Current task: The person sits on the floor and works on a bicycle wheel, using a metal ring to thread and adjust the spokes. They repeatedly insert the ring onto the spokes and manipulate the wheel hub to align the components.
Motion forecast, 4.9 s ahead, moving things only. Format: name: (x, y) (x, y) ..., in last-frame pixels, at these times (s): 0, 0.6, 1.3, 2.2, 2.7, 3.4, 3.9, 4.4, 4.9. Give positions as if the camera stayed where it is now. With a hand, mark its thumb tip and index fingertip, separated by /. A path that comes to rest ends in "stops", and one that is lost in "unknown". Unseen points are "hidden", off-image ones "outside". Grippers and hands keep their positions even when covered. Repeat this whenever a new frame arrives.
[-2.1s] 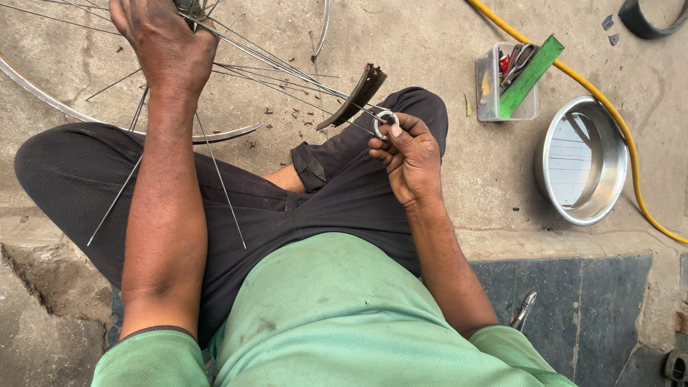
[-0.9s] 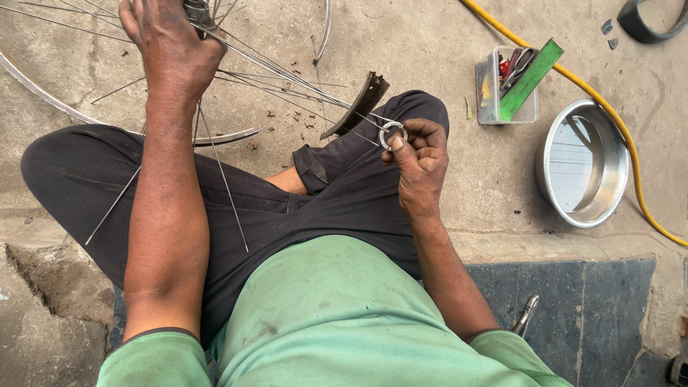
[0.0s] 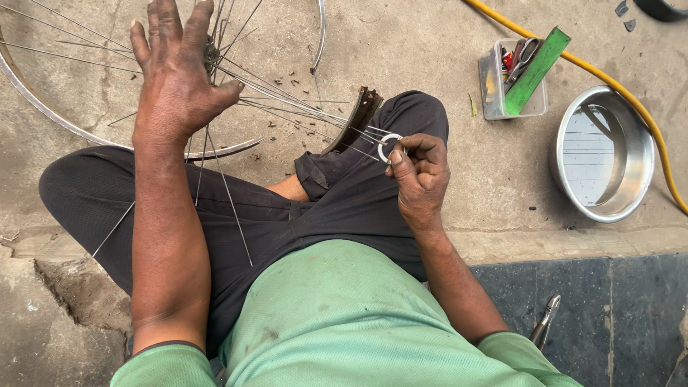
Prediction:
bicycle hub with spokes: (208, 59) (195, 67) (192, 70) (196, 73) (196, 71) (228, 71) (250, 57) (281, 92) (286, 95)
metal ring spoke wrench: (391, 148) (389, 149) (385, 156) (383, 164) (382, 168) (376, 176) (368, 184) (378, 178) (383, 169)
short rusty rim piece: (357, 119) (351, 120) (365, 118) (375, 119) (374, 117) (376, 129) (336, 145) (334, 140) (335, 134)
left hand: (237, 91)/outside (327, 111)/(318, 42) (373, 173)/(379, 137) (380, 181)/(380, 148) (376, 187)/(374, 154) (364, 179)/(380, 154) (269, 56)/(237, 30) (305, 99)/(270, 68) (325, 105)/(314, 80)
right hand: (396, 153)/(402, 143) (394, 155)/(402, 146) (389, 162)/(399, 152) (387, 170)/(397, 157) (415, 168)/(386, 170) (394, 148)/(386, 200) (382, 166)/(381, 204) (368, 176)/(375, 189) (374, 174)/(374, 163)

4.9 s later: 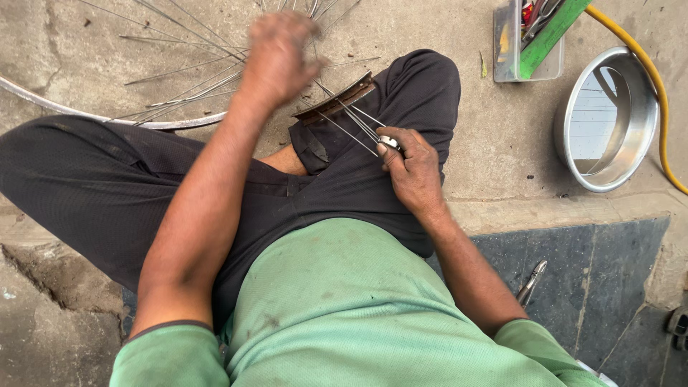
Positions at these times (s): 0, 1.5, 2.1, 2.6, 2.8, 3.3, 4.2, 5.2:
bicycle hub with spokes: (282, 52) (273, 63) (277, 54) (274, 49) (276, 48) (275, 28) outside outside
metal ring spoke wrench: (389, 143) hidden hidden hidden hidden hidden (423, 168) (425, 151)
short rusty rim piece: (338, 101) hidden (330, 104) (334, 101) (336, 101) (346, 87) (360, 37) (363, 20)
left hand: (325, 66)/(314, 34) (366, 136)/(369, 118) (293, 75)/(270, 29) (285, 74)/(264, 32) (286, 65)/(267, 38) (284, 49)/(263, 22) outside outside
right hand: (379, 149)/(379, 136) (379, 136)/(386, 145) (375, 138)/(385, 147) (380, 135)/(388, 143) (381, 137)/(390, 145) (402, 124)/(407, 129) (438, 129)/(437, 137) (440, 101)/(428, 110)

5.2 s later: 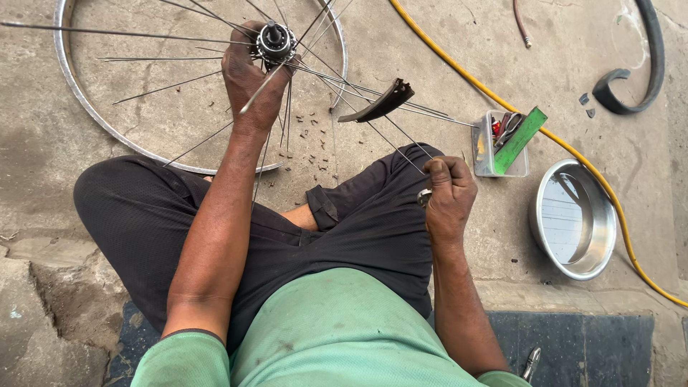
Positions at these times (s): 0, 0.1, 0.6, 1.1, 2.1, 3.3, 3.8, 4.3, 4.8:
bicycle hub with spokes: (274, 46) (274, 47) (275, 42) (279, 44) (280, 42) (285, 42) (287, 38) (287, 39) (280, 38)
metal ring spoke wrench: (425, 197) (425, 198) (421, 201) (421, 200) (416, 207) (416, 208) (416, 204) (415, 210) (414, 204)
short rusty rim piece: (381, 104) (381, 104) (377, 106) (377, 109) stops
right hand: (435, 160)/(426, 167) (432, 165)/(433, 164) (427, 168)/(432, 165) (430, 166)/(428, 173) (423, 177)/(426, 177) (422, 181)/(420, 184) (421, 182)/(427, 180) (425, 184)/(422, 185) (421, 184)/(428, 180)

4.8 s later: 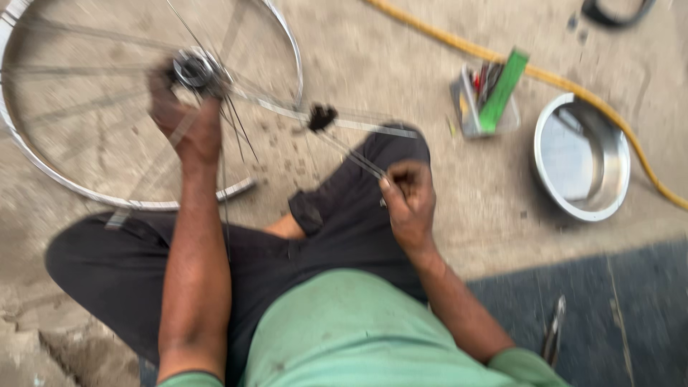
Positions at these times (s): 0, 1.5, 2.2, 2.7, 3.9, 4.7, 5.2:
bicycle hub with spokes: (196, 72) (194, 80) (216, 82) (196, 80) (160, 83) (198, 78) (196, 76)
metal ring spoke wrench: (384, 202) (368, 217) (335, 204) (288, 225) (384, 207) (251, 200) (251, 200)
short rusty rim piece: (319, 118) (305, 132) (315, 135) (337, 169) (336, 166) (249, 163) (249, 163)
left hand: (224, 75)/(184, 57) (225, 82)/(183, 66) (226, 83)/(198, 69) (216, 77)/(174, 65) (192, 82)/(161, 68) (226, 88)/(183, 62) (225, 91)/(177, 58)
right hand: (386, 180)/(394, 174) (368, 190)/(373, 201) (353, 168)/(380, 143) (370, 159)/(386, 157) (394, 159)/(393, 161) (316, 202)/(328, 162) (300, 115)/(307, 57)

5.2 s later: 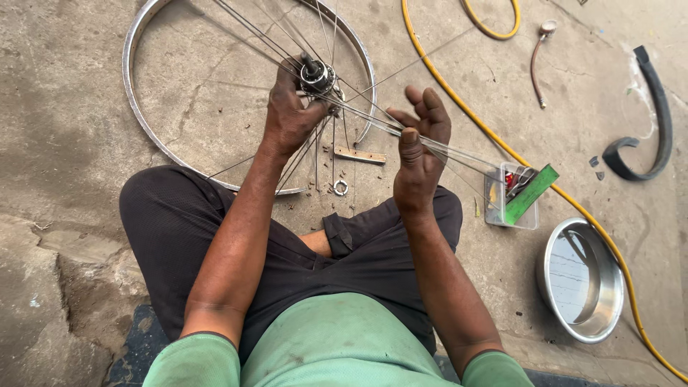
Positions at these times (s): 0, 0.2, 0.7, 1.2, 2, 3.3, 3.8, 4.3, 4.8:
bicycle hub with spokes: (318, 82) (321, 86) (336, 96) (338, 101) (338, 103) (343, 119) (347, 119) (364, 114) (358, 112)
left hand: (333, 100)/(313, 64) (331, 91)/(314, 65) (333, 107)/(328, 75) (338, 105)/(333, 78) (328, 106)/(330, 85) (353, 131)/(348, 101) (353, 148)/(347, 92) (337, 127)/(329, 97) (338, 159)/(321, 143)
right hand: (410, 135)/(424, 97) (398, 150)/(377, 149) (356, 179)/(335, 176) (342, 179)/(374, 147) (359, 221)/(353, 191) (371, 105)/(389, 81) (362, 103)/(369, 78) (414, 68)/(387, 71) (356, 86)/(365, 76)

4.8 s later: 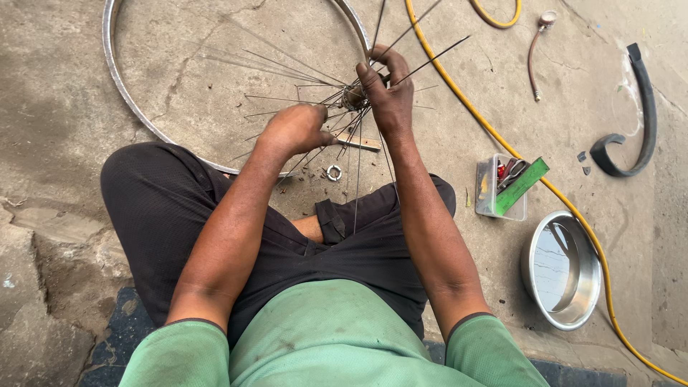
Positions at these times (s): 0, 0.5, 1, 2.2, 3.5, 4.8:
bicycle hub with spokes: (359, 95) (402, 90) (375, 91) (331, 103) (346, 103) (338, 92)
left hand: (335, 144)/(318, 125) (291, 77)/(279, 57) (330, 110)/(313, 62) (333, 92)/(332, 57) (350, 112)/(349, 90) (315, 67)/(318, 76)
right hand: (360, 66)/(368, 56) (450, 72)/(439, 73) (405, 97)/(392, 86) (327, 157)/(316, 160) (413, 76)/(402, 79) (424, 108)/(414, 96)

